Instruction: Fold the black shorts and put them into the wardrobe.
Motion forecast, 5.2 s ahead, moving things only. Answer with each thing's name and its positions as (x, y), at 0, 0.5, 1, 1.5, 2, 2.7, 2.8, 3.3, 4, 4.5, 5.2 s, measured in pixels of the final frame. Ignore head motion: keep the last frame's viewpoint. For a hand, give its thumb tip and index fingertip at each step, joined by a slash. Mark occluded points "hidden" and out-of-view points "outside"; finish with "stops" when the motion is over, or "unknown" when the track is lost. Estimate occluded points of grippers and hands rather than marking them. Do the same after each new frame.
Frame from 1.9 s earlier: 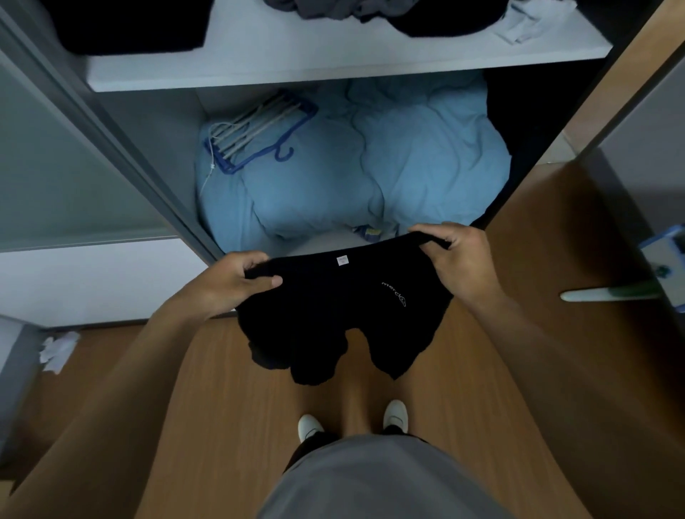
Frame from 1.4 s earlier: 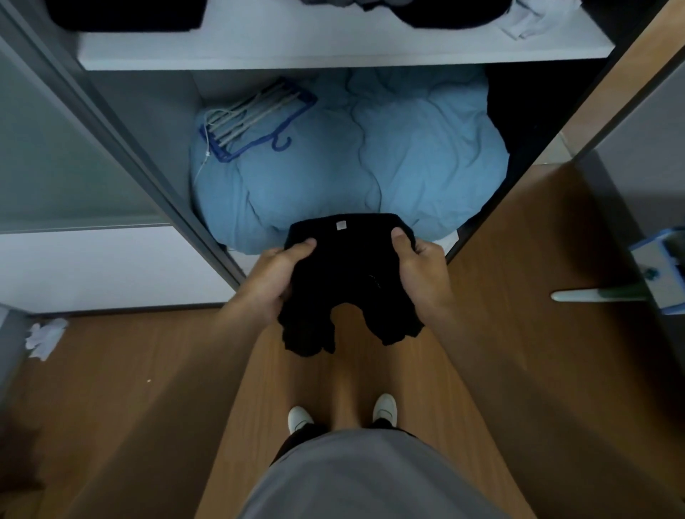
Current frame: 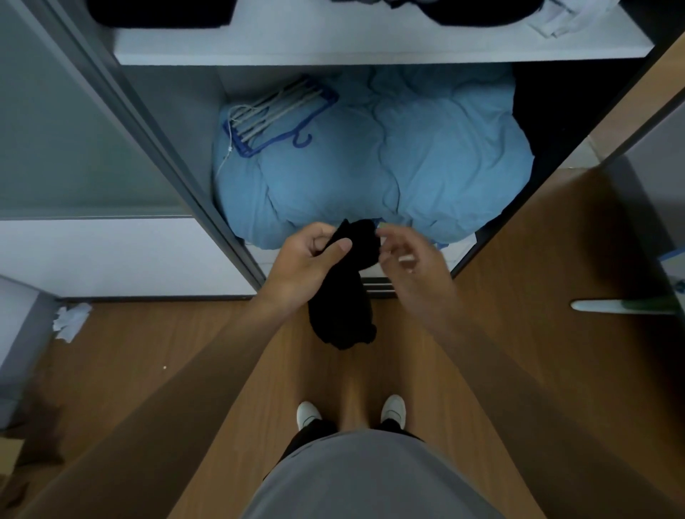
black shorts: (341, 287) (352, 307) (362, 310) (354, 288) (355, 291) (364, 279) (365, 278) (344, 278) (364, 307) (340, 310) (348, 309)
left hand: (345, 241)/(342, 248) (351, 248)/(348, 237) (344, 256)/(343, 252) (342, 253)/(340, 260) (349, 256)/(336, 272) (315, 242)/(316, 255) (313, 231)/(320, 249) (306, 238)/(311, 243) (327, 320)/(327, 314) (255, 308)/(265, 313) (310, 323)/(316, 322)
right hand: (382, 255)/(374, 229) (351, 240)/(362, 236) (348, 261)/(351, 248) (378, 253)/(377, 246) (373, 213)/(381, 226) (397, 244)/(388, 239) (402, 245)/(374, 228) (357, 234)/(350, 246) (329, 254)/(341, 274) (332, 260)/(325, 265) (332, 245)/(322, 246)

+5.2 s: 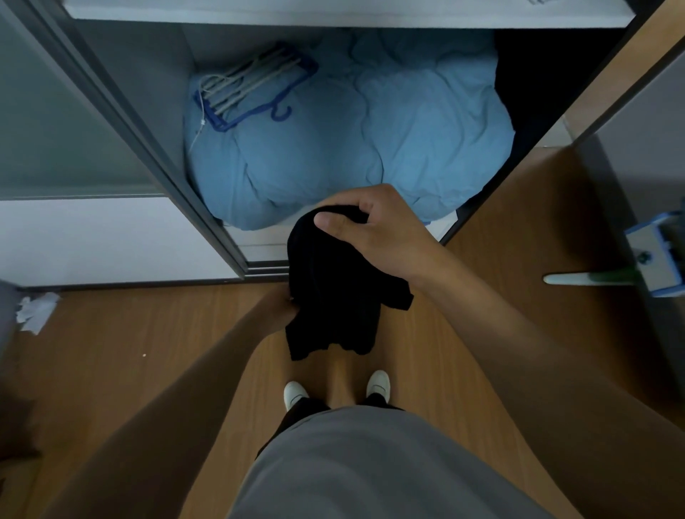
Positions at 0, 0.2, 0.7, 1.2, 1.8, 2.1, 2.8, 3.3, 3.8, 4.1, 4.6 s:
black shorts: (337, 284) (327, 276) (318, 260) (327, 260) (318, 279) (319, 267) (324, 277) (334, 292) (354, 272) (352, 258) (364, 221)
left hand: (297, 301)/(304, 299) (270, 293)/(283, 290) (248, 290)/(267, 283) (286, 291)/(286, 286) (205, 254)/(198, 255) (206, 245)/(198, 248) (213, 227)/(216, 232) (285, 235)/(284, 236) (346, 259)/(339, 274) (319, 219)/(322, 238) (328, 186)/(341, 198)
right hand: (322, 216)/(311, 217) (325, 219)/(318, 224) (334, 185)/(324, 188) (329, 181)/(318, 187) (368, 238)/(357, 234) (378, 221)/(365, 222) (329, 248)/(330, 262) (300, 243)/(311, 255) (320, 220)/(332, 225) (385, 261)/(388, 243) (434, 145)/(390, 161)

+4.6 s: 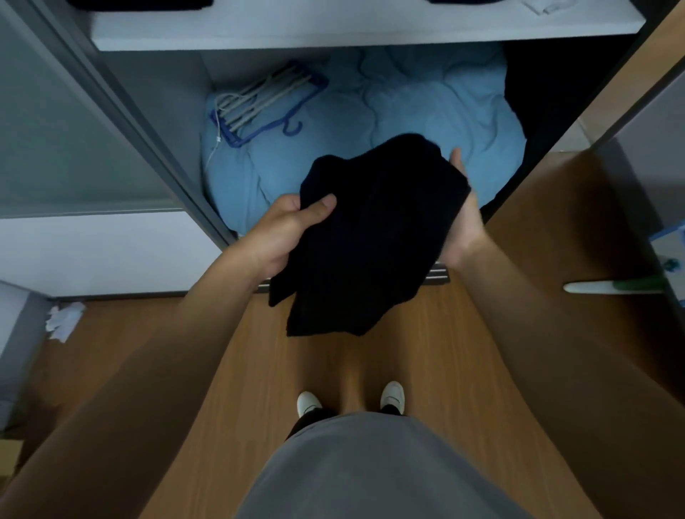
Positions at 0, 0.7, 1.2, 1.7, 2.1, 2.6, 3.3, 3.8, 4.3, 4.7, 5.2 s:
black shorts: (369, 233) (322, 252) (367, 256) (340, 264) (344, 245) (347, 254) (336, 249) (337, 251) (330, 239) (342, 238) (334, 241)
left hand: (334, 200)/(347, 212) (293, 162)/(313, 188) (323, 218)/(335, 221) (322, 236)/(330, 236) (307, 200)/(325, 207) (307, 206)/(310, 211) (308, 212)/(307, 176) (282, 211)/(298, 180) (269, 186)/(274, 187) (278, 168)/(293, 177) (246, 201)/(276, 215)
right hand: (437, 158)/(395, 175) (326, 254)/(334, 229) (426, 176)/(387, 194) (376, 239)/(363, 234) (400, 211)/(381, 212) (389, 214)/(385, 219) (370, 251)/(369, 203) (359, 230)/(394, 227) (374, 233)/(397, 222) (417, 195)/(401, 195) (380, 219)/(362, 218)

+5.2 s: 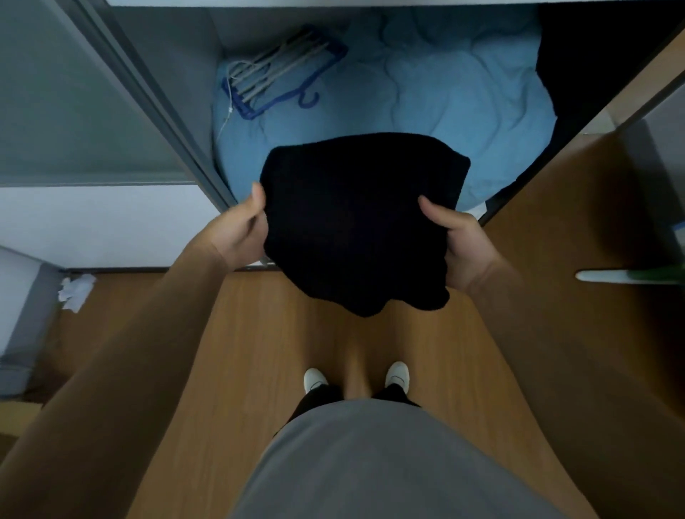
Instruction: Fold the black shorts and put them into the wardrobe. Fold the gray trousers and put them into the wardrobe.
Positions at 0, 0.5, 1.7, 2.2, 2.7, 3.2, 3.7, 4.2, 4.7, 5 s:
black shorts: (360, 219) (333, 255) (222, 44) outside outside outside outside outside stops
left hand: (270, 174)/(297, 191) (302, 235)/(307, 223) outside/(148, 9) outside outside outside outside outside outside outside
right hand: (412, 197)/(390, 196) (375, 261)/(367, 249) outside/(296, 12) outside outside outside outside outside outside outside

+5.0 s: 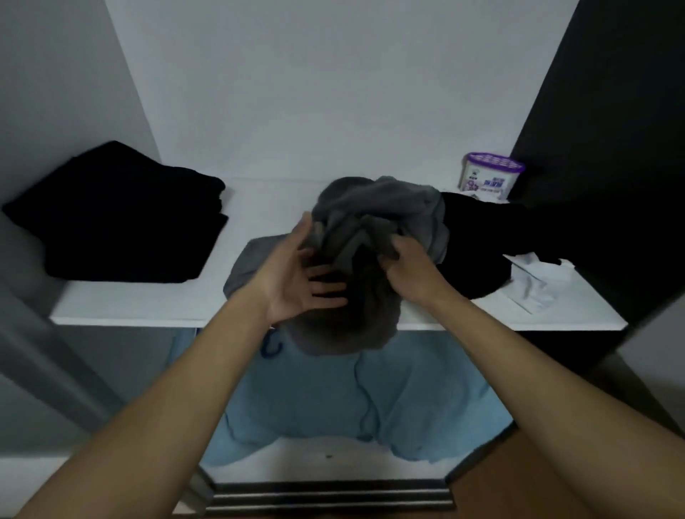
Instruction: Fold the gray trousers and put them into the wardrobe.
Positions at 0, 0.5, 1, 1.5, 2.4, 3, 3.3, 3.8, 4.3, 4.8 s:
gray trousers: (353, 257) (534, 408) outside hidden hidden hidden outside hidden outside outside
left hand: (323, 219)/(338, 247) (382, 311)/(391, 318) (329, 432)/(362, 456) outside outside outside outside outside outside outside
right hand: (383, 257)/(365, 258) (453, 375)/(468, 320) outside/(410, 438) outside outside outside outside outside outside outside

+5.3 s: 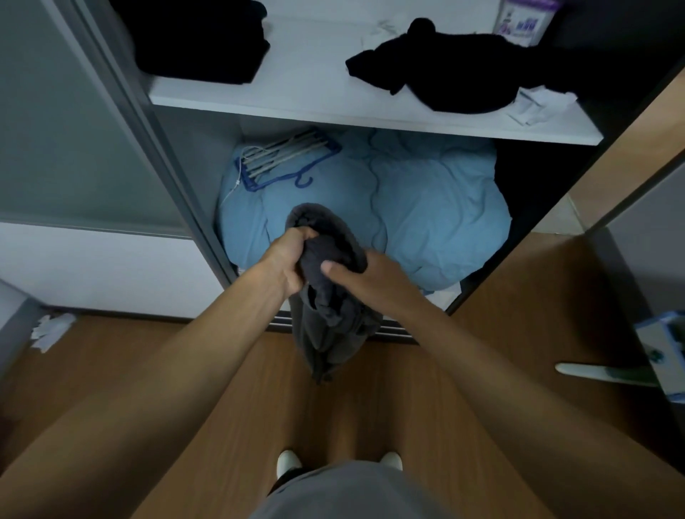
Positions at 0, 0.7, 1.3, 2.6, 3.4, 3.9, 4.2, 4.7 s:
gray trousers: (330, 291) (336, 301) (351, 338) (331, 310) (333, 334) (320, 309) (322, 299) (324, 281)
left hand: (320, 240)/(330, 243) (303, 263)/(300, 262) (320, 302)/(324, 293) (325, 267)/(326, 263) (286, 295)/(296, 285) (276, 264)/(298, 247) (278, 250)/(295, 236) (299, 230)/(309, 216)
right hand: (321, 266)/(331, 266) (371, 281)/(361, 277) (381, 293)/(354, 294) (349, 308)/(353, 281) (382, 306)/(383, 305) (368, 306)/(371, 303) (364, 283)/(355, 272) (323, 299)/(356, 261)

